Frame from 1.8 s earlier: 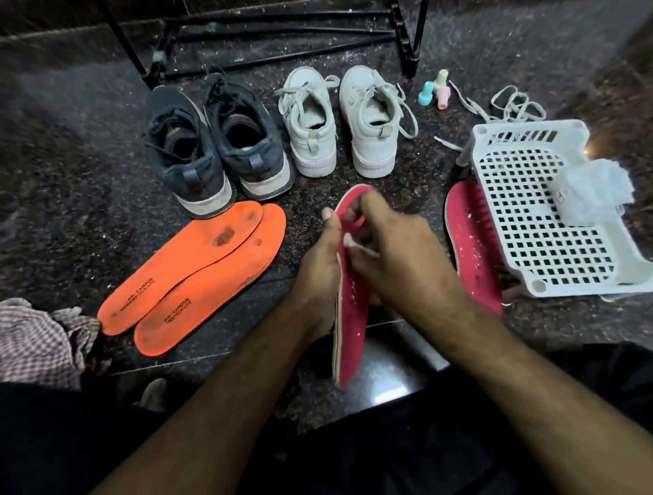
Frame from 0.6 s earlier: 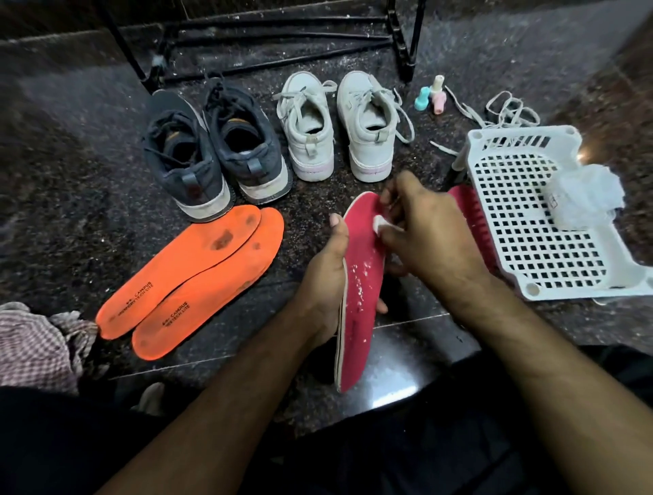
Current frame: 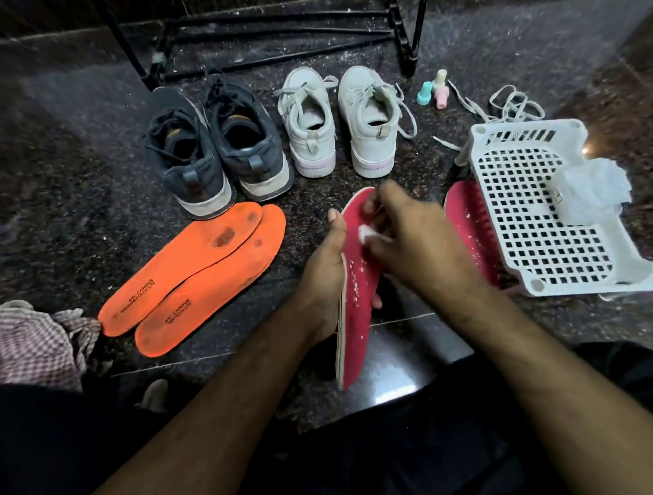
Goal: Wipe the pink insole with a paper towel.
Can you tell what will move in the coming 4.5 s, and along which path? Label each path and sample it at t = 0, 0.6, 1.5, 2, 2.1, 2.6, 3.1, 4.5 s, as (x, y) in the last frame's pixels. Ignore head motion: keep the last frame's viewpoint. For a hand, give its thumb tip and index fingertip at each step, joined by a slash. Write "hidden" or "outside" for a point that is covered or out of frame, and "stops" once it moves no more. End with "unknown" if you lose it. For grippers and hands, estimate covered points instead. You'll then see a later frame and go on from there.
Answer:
small white paper towel wad: (366, 234) (353, 227) (383, 223) (361, 255) (374, 241) (368, 251) (381, 239) (360, 260)
right hand: (364, 235)/(367, 212) (355, 230)/(352, 221) (385, 225)/(387, 218) (357, 252)/(357, 242) (370, 242)/(372, 233) (365, 253)/(371, 248) (376, 241)/(383, 235) (355, 263)/(359, 252)

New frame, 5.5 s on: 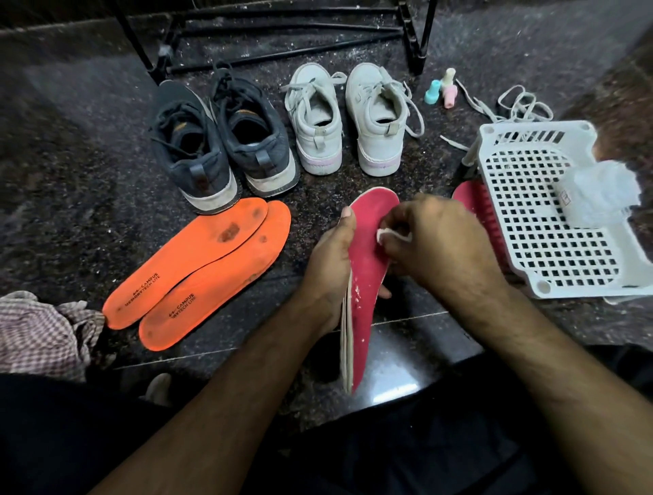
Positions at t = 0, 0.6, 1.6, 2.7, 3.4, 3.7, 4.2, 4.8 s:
pink insole: (365, 280) (359, 280) (358, 284) (352, 274) (356, 275) (353, 276) (359, 276) (362, 277)
small white paper towel wad: (385, 235) (369, 249) (359, 259) (358, 244) (369, 232) (353, 261) (379, 222) (363, 233)
left hand: (351, 211)/(375, 234) (348, 212)/(374, 232) (350, 213)/(369, 233) (333, 204)/(378, 224) (336, 206)/(366, 225) (333, 204)/(365, 226) (342, 205)/(373, 225) (353, 207)/(393, 231)
right hand: (381, 235)/(386, 227) (364, 254)/(368, 243) (357, 262)/(357, 253) (354, 250)/(357, 242) (360, 234)/(361, 227) (347, 265)/(345, 256) (372, 221)/(383, 215) (360, 236)/(366, 231)

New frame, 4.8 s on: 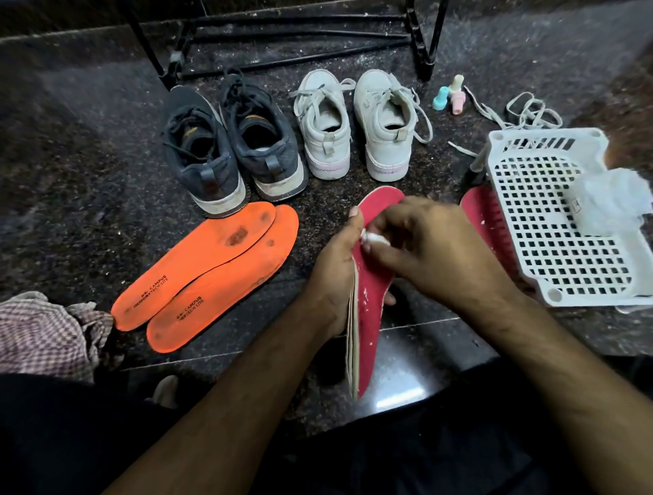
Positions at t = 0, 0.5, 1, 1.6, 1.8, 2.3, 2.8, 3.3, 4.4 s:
pink insole: (370, 283) (372, 285) (377, 285) (369, 288) (373, 281) (362, 276) (373, 283) (376, 246) (378, 243)
small white paper towel wad: (372, 239) (381, 236) (404, 203) (373, 253) (415, 194) (371, 250) (385, 249) (399, 217) (375, 211)
left hand: (362, 212)/(403, 237) (368, 218)/(402, 240) (371, 217)/(407, 233) (367, 217)/(394, 237) (362, 215)/(397, 235) (338, 209)/(379, 224) (363, 216)/(379, 218) (361, 208)/(410, 224) (353, 207)/(416, 230)
right hand: (370, 242)/(375, 236) (376, 240)/(379, 227) (403, 207)/(409, 197) (366, 256)/(371, 246) (414, 197)/(421, 190) (364, 258)/(370, 252) (368, 260)/(371, 256) (382, 223)/(387, 216) (380, 218)/(375, 205)

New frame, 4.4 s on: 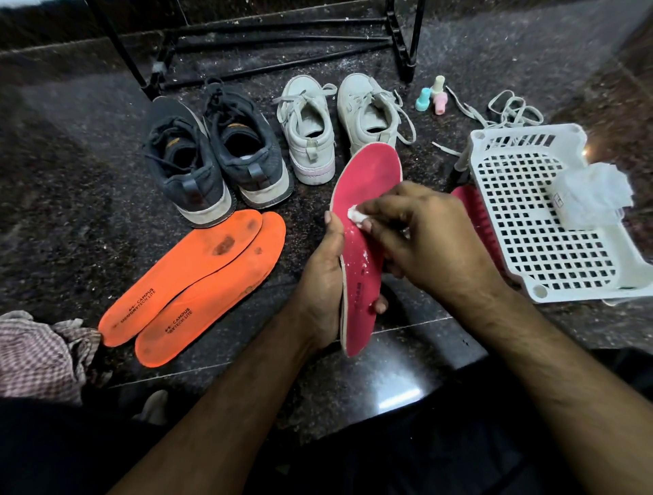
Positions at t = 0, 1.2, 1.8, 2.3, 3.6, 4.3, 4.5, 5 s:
pink insole: (362, 247) (361, 249) (360, 251) (343, 244) (343, 249) (368, 266) (366, 273) (359, 265)
small white paper towel wad: (357, 215) (366, 222) (363, 229) (336, 247) (335, 250) (390, 185) (376, 226) (379, 221)
left hand: (335, 212)/(398, 233) (344, 212)/(395, 229) (342, 205)/(393, 234) (339, 213)/(388, 223) (331, 213)/(384, 229) (368, 240)/(404, 261) (364, 229)/(403, 260) (353, 226)/(393, 251)
right hand: (363, 222)/(358, 210) (372, 223)/(367, 218) (368, 228)/(364, 224) (345, 256)/(332, 248) (345, 247)/(338, 241) (397, 193)/(392, 185) (383, 230)/(374, 225) (391, 227)/(380, 221)

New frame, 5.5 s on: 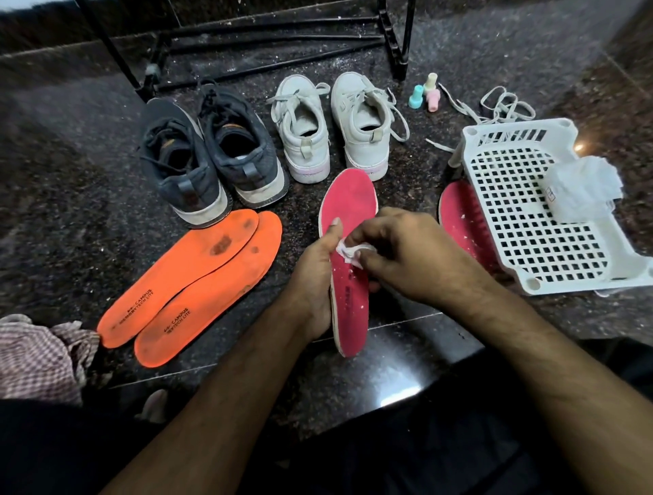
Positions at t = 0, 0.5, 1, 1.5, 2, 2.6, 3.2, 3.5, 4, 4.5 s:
pink insole: (348, 265) (325, 248) (323, 234) (323, 234) (301, 229) (307, 232) (316, 234) (311, 236) (311, 234) (305, 230)
small white paper towel wad: (353, 252) (331, 288) (324, 265) (322, 253) (315, 284) (320, 284) (338, 238) (327, 270) (327, 238) (337, 265)
left hand: (346, 219)/(382, 237) (309, 209)/(364, 233) (306, 204)/(361, 224) (301, 204)/(364, 222) (270, 203)/(339, 219) (277, 201)/(344, 221) (314, 209)/(344, 222) (293, 205)/(341, 227) (292, 202)/(339, 222) (284, 203)/(335, 220)
right hand: (357, 257)/(345, 243) (331, 288)/(321, 282) (328, 263)/(316, 254) (328, 261)/(315, 251) (320, 280)/(308, 274) (327, 282)/(307, 279) (350, 243)/(335, 231) (330, 272)/(321, 267) (334, 248)/(327, 238) (337, 268)/(320, 255)

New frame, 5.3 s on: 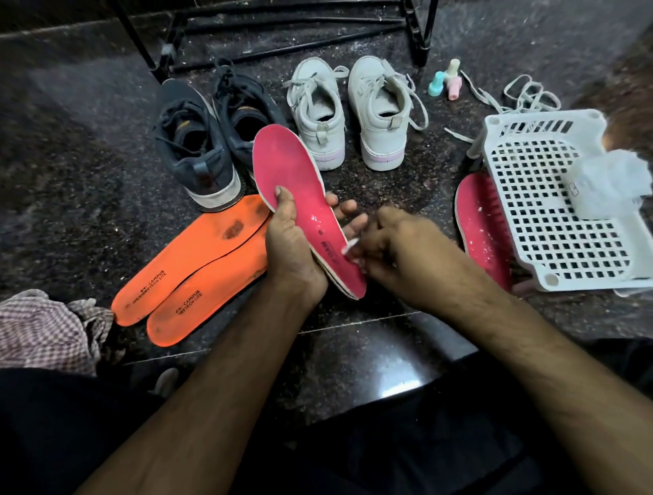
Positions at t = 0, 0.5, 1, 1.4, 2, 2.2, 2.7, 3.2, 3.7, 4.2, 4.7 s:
pink insole: (309, 209) (313, 212) (312, 212) (323, 215) (332, 214) (326, 219) (336, 217) (345, 225) (348, 222) (379, 249) (381, 258)
small white paper towel wad: (350, 246) (341, 246) (333, 237) (365, 268) (344, 234) (343, 265) (359, 255) (348, 232) (352, 225) (379, 196) (378, 210)
left hand: (287, 187)/(340, 204) (291, 184)/(341, 202) (289, 185)/(343, 204) (298, 185)/(349, 201) (310, 182)/(364, 212) (308, 186)/(356, 214) (315, 181)/(368, 212) (329, 191)/(381, 212) (331, 191)/(384, 210) (364, 209)/(400, 212) (367, 216)/(408, 234)
right hand: (361, 262)/(348, 256) (344, 258)/(332, 243) (333, 251)/(326, 237) (367, 272)/(352, 262) (347, 242)/(341, 231) (342, 268)/(333, 269) (358, 254)/(350, 251) (357, 245)/(343, 236) (354, 236)/(346, 221) (381, 201)/(377, 194) (387, 221)/(376, 212)

